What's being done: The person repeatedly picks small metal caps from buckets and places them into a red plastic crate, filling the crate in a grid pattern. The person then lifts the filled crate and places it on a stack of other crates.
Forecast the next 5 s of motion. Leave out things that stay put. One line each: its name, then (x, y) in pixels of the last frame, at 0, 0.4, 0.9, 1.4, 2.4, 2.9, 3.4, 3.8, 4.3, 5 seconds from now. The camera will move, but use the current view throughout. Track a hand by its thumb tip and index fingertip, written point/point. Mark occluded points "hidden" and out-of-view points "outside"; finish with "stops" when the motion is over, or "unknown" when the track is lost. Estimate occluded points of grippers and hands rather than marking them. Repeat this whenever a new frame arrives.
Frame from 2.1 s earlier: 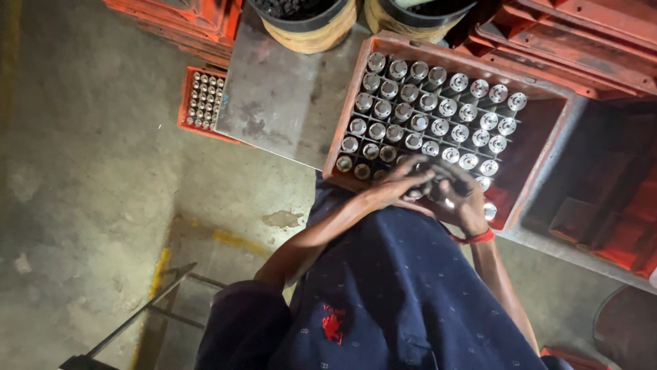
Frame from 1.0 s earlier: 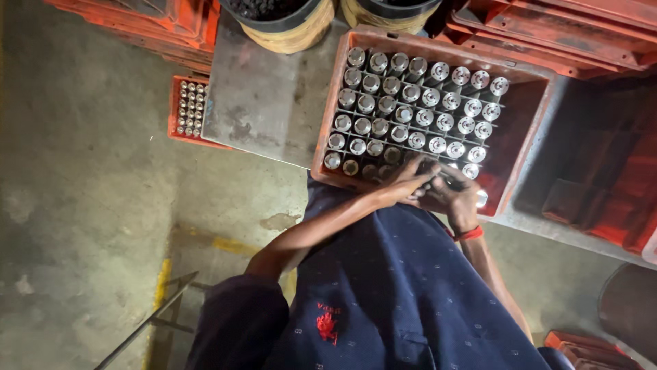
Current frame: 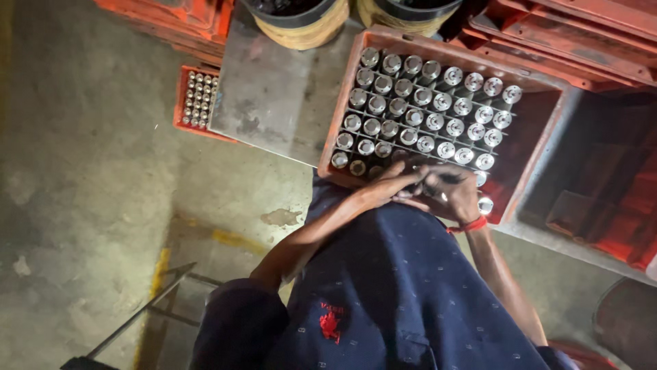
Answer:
left hand: (422, 167)/(429, 170) (389, 147)/(398, 151) (403, 152)/(407, 146) (403, 152)/(411, 146) (399, 141)/(419, 147) (412, 134)/(440, 139) (387, 134)/(411, 140) (375, 104)/(383, 102) outside outside
right hand: (429, 175)/(429, 169) (428, 141)/(432, 138) (425, 145)/(432, 137) (448, 161)/(454, 153) (469, 161)/(475, 154) (425, 175)/(430, 162) (491, 170)/(490, 164) (508, 155)/(513, 151) (493, 162)/(503, 156) (482, 151)/(495, 141)

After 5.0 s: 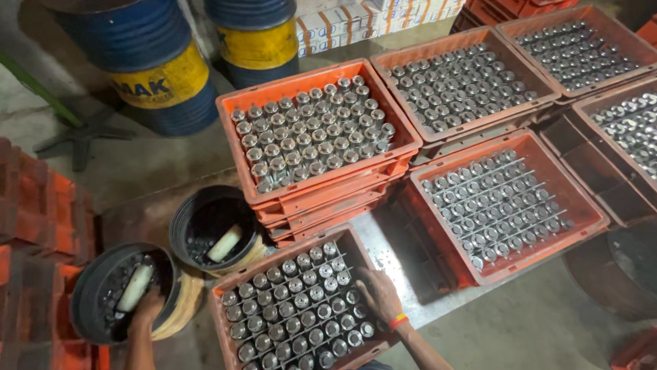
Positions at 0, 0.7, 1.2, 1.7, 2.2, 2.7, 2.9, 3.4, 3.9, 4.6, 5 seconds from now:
handful of small dark metal caps: hidden (120, 309) (224, 333) (317, 355) (314, 348) (310, 350) (311, 352) (334, 347) (304, 349) (334, 350) (317, 351)
left hand: (161, 282)/(150, 277) (95, 278)/(116, 281) (271, 312)/(275, 322) (308, 335)/(312, 341) (305, 333)/(312, 320) (299, 337)/(310, 333) (302, 336)/(309, 333) (324, 327)/(330, 320) (270, 340)/(304, 309) (304, 327)/(339, 320) (284, 332)/(324, 311)
right hand: (359, 284)/(361, 270) (363, 282)/(364, 269) (357, 296)/(356, 285) (329, 301)/(330, 293) (315, 297)/(315, 293) (339, 286)/(339, 279) (331, 281)/(331, 274) (340, 322)/(333, 314) (345, 267)/(348, 262) (333, 340)/(327, 331) (366, 271)/(366, 263)

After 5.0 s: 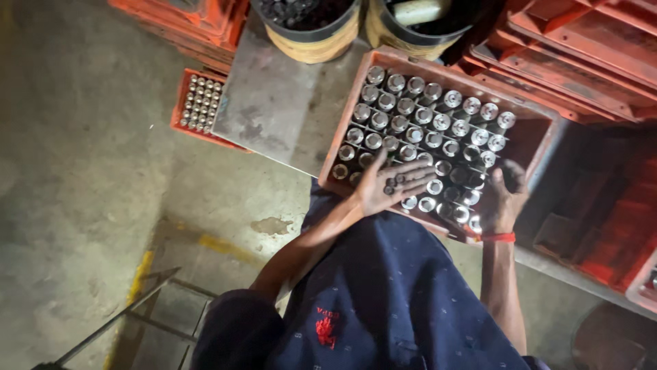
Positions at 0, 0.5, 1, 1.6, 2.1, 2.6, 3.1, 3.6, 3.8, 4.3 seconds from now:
handful of small dark metal caps: (393, 184) (389, 182) (399, 181) (385, 178) (384, 166) hidden hidden hidden hidden hidden
left hand: (383, 146)/(427, 163) (376, 144)/(422, 158) (385, 145)/(426, 159) (368, 139)/(416, 149) (358, 130)/(408, 131) (373, 130)/(414, 129) (364, 135)/(401, 132) (393, 145)/(419, 149) (396, 151)/(420, 155) (381, 132)/(392, 131)
right hand: (493, 169)/(499, 162) (497, 154)/(499, 150) (420, 185)/(427, 168) (444, 125)/(449, 118) (420, 159)/(425, 148) (426, 160)/(427, 155) (451, 90)/(457, 86) (400, 168)/(406, 153) (440, 148)/(446, 139) (471, 121)/(477, 117)

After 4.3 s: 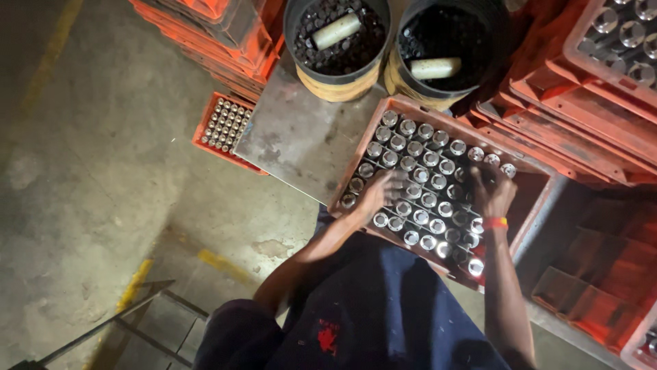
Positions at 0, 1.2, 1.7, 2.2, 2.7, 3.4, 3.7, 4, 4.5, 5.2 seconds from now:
left hand: (390, 169)/(401, 169) (358, 57)/(365, 44) (353, 13)/(347, 9) (359, 57)/(363, 61) (401, 194)/(409, 195) (407, 194)/(414, 191) (414, 195)/(420, 196) (400, 193)/(403, 200) (418, 202)/(418, 211) (405, 196)/(411, 200)
right hand: (475, 169)/(482, 165) (505, 222)/(520, 215) (503, 220)/(517, 215) (506, 223)/(516, 218) (451, 190)/(458, 184) (466, 169)/(468, 170) (432, 208)/(434, 202) (483, 181)/(492, 179) (424, 216)/(425, 202) (498, 157)/(503, 156)

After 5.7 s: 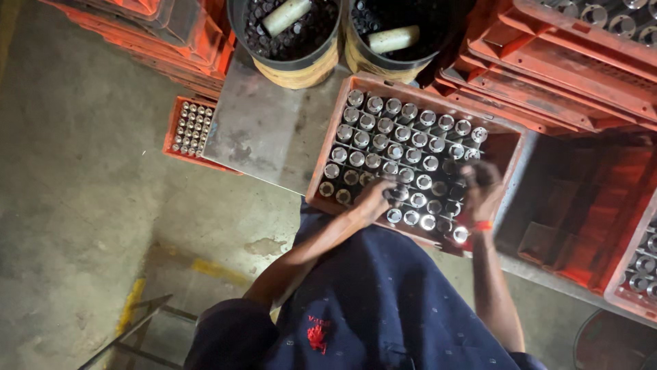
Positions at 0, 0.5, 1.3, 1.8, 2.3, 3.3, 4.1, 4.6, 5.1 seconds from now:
cream plastic cylinder: (286, 14) (286, 14) (286, 14) (286, 14) (292, 13) (402, 204) (495, 226) (461, 235) (501, 243)
left hand: (394, 183)/(399, 181) (393, 180)/(402, 176) (381, 182)/(385, 184) (322, 97)/(346, 100) outside (388, 222)/(384, 191) (358, 142)/(334, 129) (343, 114)/(330, 125) (346, 112)/(332, 125)
right hand: (458, 170)/(463, 165) (476, 151)/(482, 149) (483, 128)/(489, 127) (506, 155)/(523, 148) (515, 150)/(530, 150) (409, 198)/(426, 178) (509, 226)/(522, 206) (460, 233)/(482, 219) (482, 242)/(494, 232)

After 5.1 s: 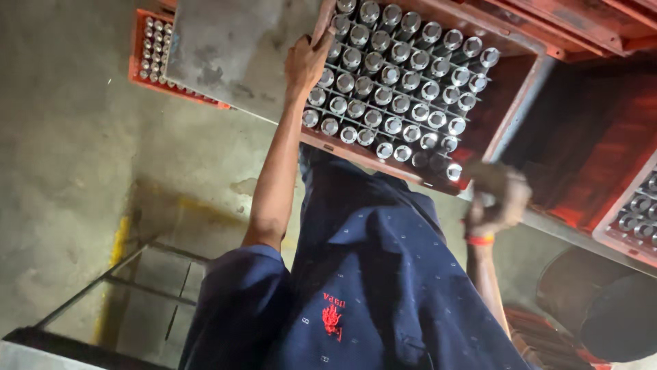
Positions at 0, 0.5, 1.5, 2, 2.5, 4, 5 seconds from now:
cream plastic cylinder: (495, 182) (506, 167) (500, 126) (530, 98) (506, 81) (469, 62) (463, 89)
right hand: (474, 181)/(489, 170) (481, 167)/(515, 157) (488, 124)/(507, 112) (502, 98)/(531, 80) (508, 79)/(542, 56) (464, 62)/(495, 34) (448, 92)/(478, 72)

